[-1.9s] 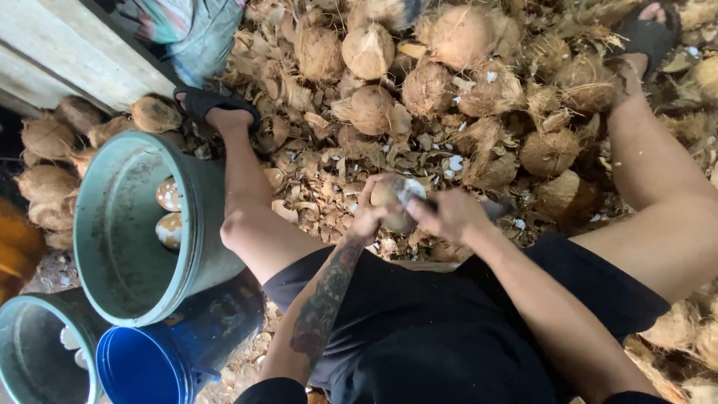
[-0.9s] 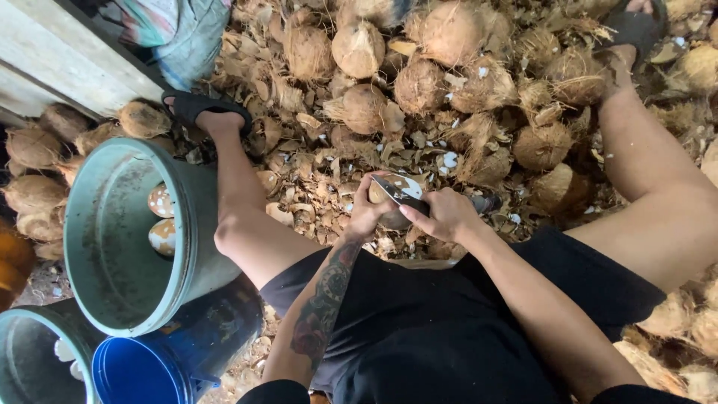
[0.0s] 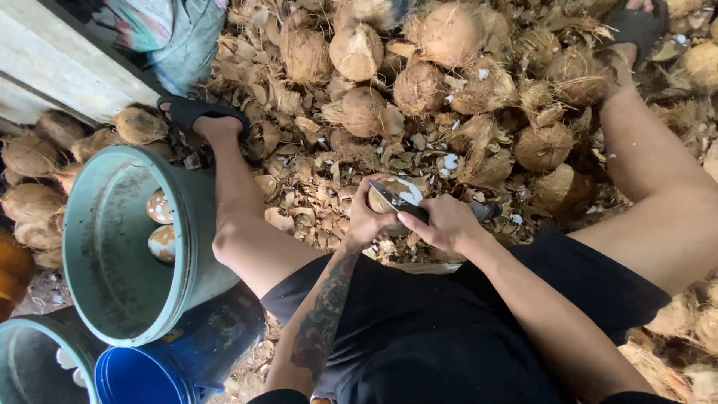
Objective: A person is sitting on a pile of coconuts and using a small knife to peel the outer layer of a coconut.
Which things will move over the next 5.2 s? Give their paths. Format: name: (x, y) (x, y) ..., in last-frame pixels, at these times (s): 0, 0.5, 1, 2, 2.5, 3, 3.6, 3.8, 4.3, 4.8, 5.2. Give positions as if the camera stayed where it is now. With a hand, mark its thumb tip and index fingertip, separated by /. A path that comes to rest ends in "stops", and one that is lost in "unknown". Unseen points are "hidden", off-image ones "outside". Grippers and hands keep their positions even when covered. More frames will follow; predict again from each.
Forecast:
partly peeled coconut: (395, 201) (374, 196) (382, 200) (381, 195) (388, 203) (395, 210) (385, 207) (383, 199) (384, 198) (379, 211) (383, 218)
small black-handled knife: (402, 203) (427, 188) (398, 197) (393, 201) (409, 207) (442, 184) (437, 182) (405, 203) (428, 182) (417, 188) (421, 190)
left hand: (407, 220)/(389, 176) (376, 204)/(364, 167) (395, 215)/(375, 175) (402, 216)/(369, 173) (412, 227)/(378, 179) (414, 233)/(378, 182) (412, 227)/(369, 187) (405, 220)/(365, 182) (366, 194)/(365, 171) (366, 213)/(369, 175) (370, 231)/(378, 182)
right hand: (398, 218)/(424, 231) (420, 193)/(445, 220) (397, 212)/(424, 224) (392, 219)/(417, 229) (405, 218)/(430, 235) (438, 185)/(456, 219) (430, 182)/(449, 215) (403, 216)/(429, 235) (424, 188)/(435, 214) (411, 198)/(424, 219) (417, 195)/(430, 218)

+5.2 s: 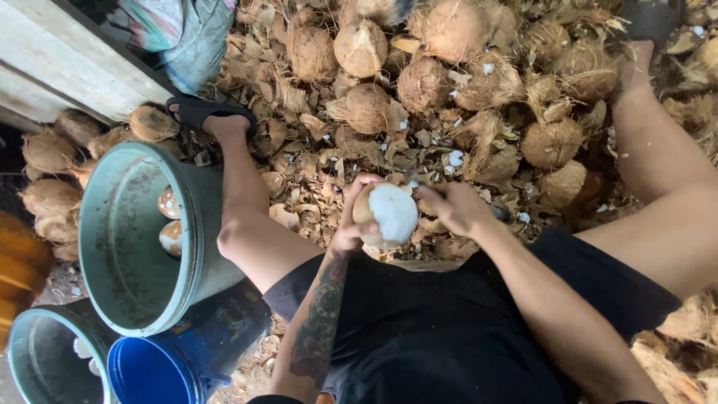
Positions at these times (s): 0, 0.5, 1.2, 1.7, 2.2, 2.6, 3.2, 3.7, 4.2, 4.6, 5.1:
partly peeled coconut: (386, 214) (395, 183) (372, 192) (374, 194) (378, 201) (379, 204) (380, 200) (375, 199) (372, 195) (373, 201) (378, 197)
small black-handled knife: (424, 186) (437, 160) (399, 207) (400, 197) (417, 189) (405, 197) (397, 204) (407, 187) (400, 201) (416, 192) (417, 199)
left hand: (373, 227)/(381, 179) (360, 170)/(375, 153) (336, 179)/(367, 173) (350, 185)/(373, 180) (354, 194)/(385, 178) (360, 195)/(377, 187) (365, 177)/(379, 184) (365, 186)/(379, 181) (353, 186)/(371, 182) (345, 190)/(370, 175) (361, 192)/(376, 176)
right hand: (420, 192)/(434, 215) (431, 174)/(430, 209) (398, 226)/(413, 220) (400, 217)/(416, 222) (419, 200)/(431, 216) (407, 209)/(423, 222) (398, 220)/(425, 234) (399, 189)/(414, 211) (402, 217)/(425, 232) (420, 200)/(438, 224) (417, 210)/(436, 228)

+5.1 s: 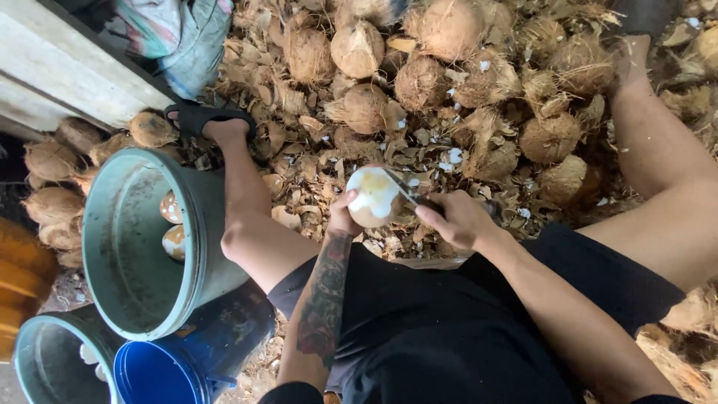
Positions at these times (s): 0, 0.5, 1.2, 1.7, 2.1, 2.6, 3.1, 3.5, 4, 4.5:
partly peeled coconut: (374, 196) (378, 215) (378, 219) (378, 210) (388, 230) (384, 210) (388, 200) (382, 198) (382, 210) (385, 220)
small black-handled knife: (412, 196) (418, 191) (406, 193) (396, 216) (417, 186) (399, 212) (402, 214) (411, 192) (403, 222) (425, 171)
left hand: (356, 192)/(371, 176) (353, 210)/(378, 176) (371, 222)/(388, 183) (374, 212)/(381, 183) (390, 235)/(400, 201) (380, 204)/(389, 193) (376, 195)/(382, 187) (382, 195)/(377, 171) (366, 206)/(380, 191) (367, 226)/(388, 190)
right hand: (412, 208)/(432, 225) (412, 190)/(434, 218) (405, 202)/(427, 222) (402, 230)/(425, 233) (419, 193)/(440, 211) (402, 222)/(423, 227) (403, 231)/(428, 235) (405, 195)/(425, 215) (409, 237)/(433, 238) (427, 188)/(447, 212)

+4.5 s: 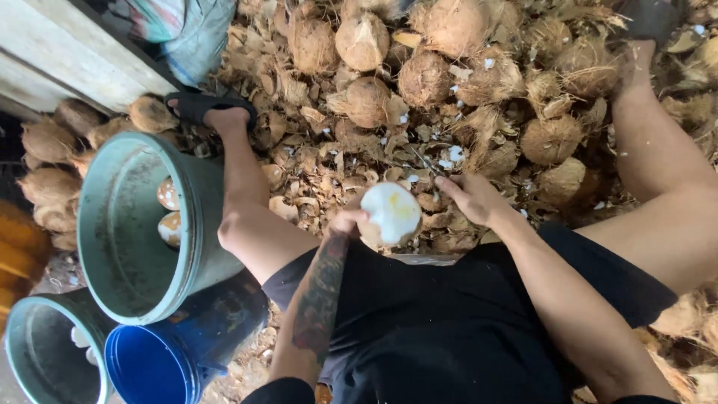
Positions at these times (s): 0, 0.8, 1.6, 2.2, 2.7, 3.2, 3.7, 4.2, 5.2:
partly peeled coconut: (389, 215) (387, 211) (385, 194) (385, 196) (389, 192) (387, 191) (379, 203) (382, 188) (384, 188)
small black-handled knife: (432, 169) (422, 213) (402, 201) (417, 198) (408, 206) (425, 193) (443, 170) (398, 199) (400, 203)
left hand: (372, 221)/(394, 186) (374, 216)/(391, 186) (362, 174)/(383, 175) (367, 183)/(391, 176) (363, 175)/(388, 172) (358, 176)/(383, 170) (346, 178)/(380, 166) (356, 168)/(376, 168) (349, 172)/(381, 167)
right hand: (434, 186)/(452, 211) (417, 222)/(436, 234) (402, 211)/(421, 224) (409, 209)/(430, 223) (408, 221)/(432, 231) (415, 194)/(435, 219) (436, 172)/(445, 197) (400, 218)/(418, 226) (401, 219)/(424, 226)

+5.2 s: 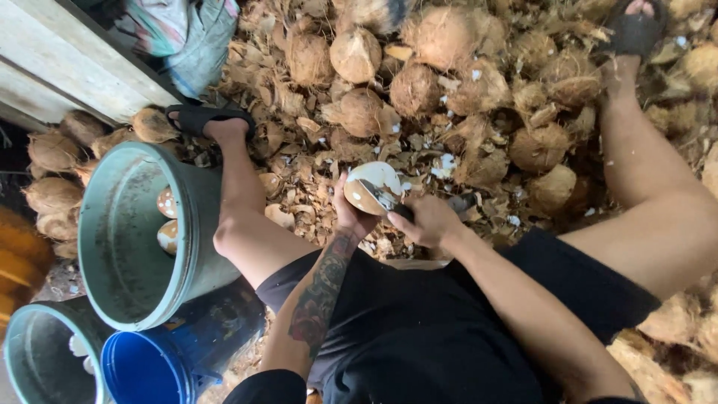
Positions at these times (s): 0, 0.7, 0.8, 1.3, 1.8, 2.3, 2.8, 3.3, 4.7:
partly peeled coconut: (374, 189) (368, 187) (373, 189) (372, 189) (380, 190) (384, 197) (368, 185) (366, 195) (348, 183)
small black-handled knife: (388, 202) (379, 193) (386, 194) (388, 204) (395, 199) (405, 178) (370, 195) (382, 198) (410, 183)
left hand: (339, 172)/(371, 169) (338, 171)/(368, 167) (342, 173)/(368, 169) (341, 170)/(371, 167) (357, 171)/(380, 171) (371, 182)/(380, 169) (339, 165)/(366, 167) (349, 184)/(366, 168) (315, 171)/(339, 165)
right hand: (388, 217)/(412, 225) (376, 208)/(402, 221) (377, 197)/(400, 216) (389, 221)/(412, 227) (394, 208)/(418, 227) (385, 180)/(405, 214) (369, 210)/(396, 222) (380, 206)/(405, 226) (411, 181)/(427, 208)

